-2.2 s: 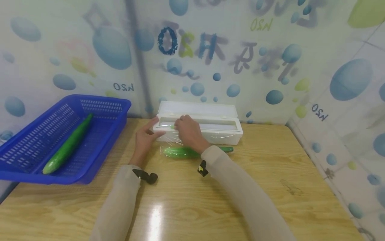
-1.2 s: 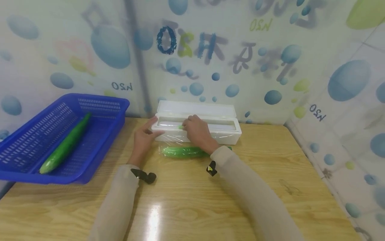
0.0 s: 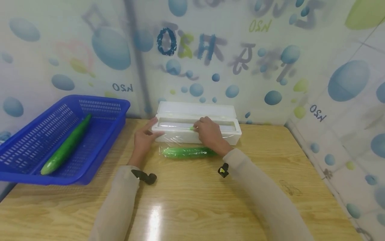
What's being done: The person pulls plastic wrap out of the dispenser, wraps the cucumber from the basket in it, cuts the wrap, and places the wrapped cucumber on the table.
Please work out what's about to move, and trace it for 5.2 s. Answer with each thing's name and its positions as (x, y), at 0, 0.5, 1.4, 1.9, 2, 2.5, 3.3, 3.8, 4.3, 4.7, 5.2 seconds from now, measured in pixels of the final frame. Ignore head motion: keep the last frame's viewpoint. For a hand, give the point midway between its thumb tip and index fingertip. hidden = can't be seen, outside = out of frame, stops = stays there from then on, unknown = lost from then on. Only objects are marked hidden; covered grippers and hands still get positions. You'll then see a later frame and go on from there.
small green slide cutter: (192, 129) (197, 129) (207, 129) (213, 130) (213, 130) (219, 130) (228, 131) (233, 131) (234, 131) stops
right hand: (192, 129) (196, 129) (205, 129) (212, 130) (213, 130) (218, 130) (228, 130) (232, 131) (233, 131) (234, 131) (236, 130)

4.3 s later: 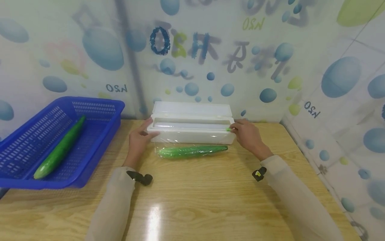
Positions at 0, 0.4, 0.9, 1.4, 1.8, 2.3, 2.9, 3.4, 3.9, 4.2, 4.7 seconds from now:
green cucumber in plastic wrap: (192, 152) (192, 152) (192, 152) (192, 152) (192, 151) (192, 150) (190, 158) stops
left hand: (151, 125) (151, 125) (152, 125) (151, 124) (149, 124) (147, 124) (148, 127) (152, 145) (158, 158) stops
right hand: (229, 129) (230, 129) (232, 129) (225, 147) (220, 149) (219, 153) (220, 161) stops

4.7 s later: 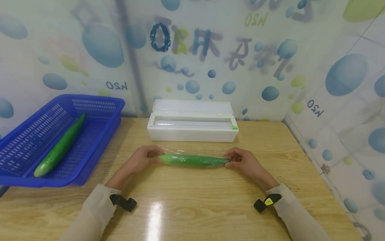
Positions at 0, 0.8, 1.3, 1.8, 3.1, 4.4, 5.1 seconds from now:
green cucumber in plastic wrap: (192, 160) (193, 158) (191, 156) (191, 156) (193, 158) (194, 154) (193, 147)
left hand: (160, 157) (159, 156) (160, 156) (158, 154) (161, 157) (160, 150) (157, 147)
right hand: (222, 161) (222, 161) (223, 162) (222, 158) (221, 157) (224, 158) (221, 149)

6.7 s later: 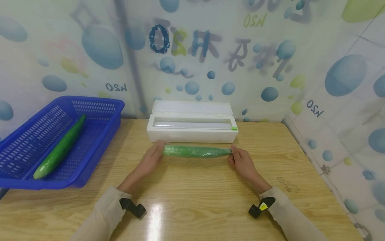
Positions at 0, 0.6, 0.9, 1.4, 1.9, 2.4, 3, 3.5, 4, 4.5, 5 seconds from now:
green cucumber in plastic wrap: (196, 151) (193, 152) (198, 151) (217, 156) (227, 162) (232, 159) (239, 156) (244, 151) (247, 148) stops
left hand: (162, 144) (156, 150) (164, 150) (193, 162) (215, 176) (225, 174) (238, 171) (232, 173) (220, 171) (183, 133) (167, 119)
right hand: (228, 153) (222, 148) (228, 148) (244, 147) (246, 137) (242, 140) (241, 144) (242, 138) (243, 137) (244, 130) (225, 125)

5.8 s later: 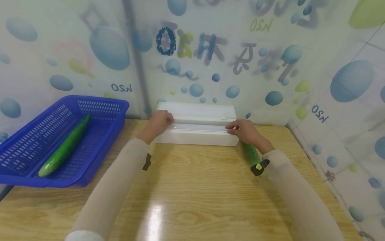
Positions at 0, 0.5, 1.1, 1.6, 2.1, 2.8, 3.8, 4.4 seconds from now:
clear plastic wrap sheet: (200, 127) (197, 125) (197, 122) (197, 119) (197, 115) (198, 108) (199, 99) (200, 108)
left hand: (168, 121) (164, 116) (162, 114) (158, 107) (157, 100) (155, 85) (152, 66) (146, 78)
right hand: (224, 130) (224, 128) (226, 119) (227, 114) (229, 106) (233, 93) (241, 75) (250, 91)

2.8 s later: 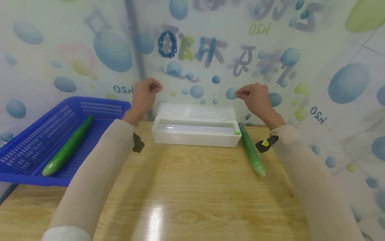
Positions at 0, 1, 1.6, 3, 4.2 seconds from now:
clear plastic wrap sheet: (198, 109) (199, 100) (200, 109) (197, 155) (196, 160)
left hand: (156, 86) (154, 68) (148, 79) (148, 184) (153, 190)
right hand: (233, 94) (241, 77) (249, 92) (239, 186) (230, 193)

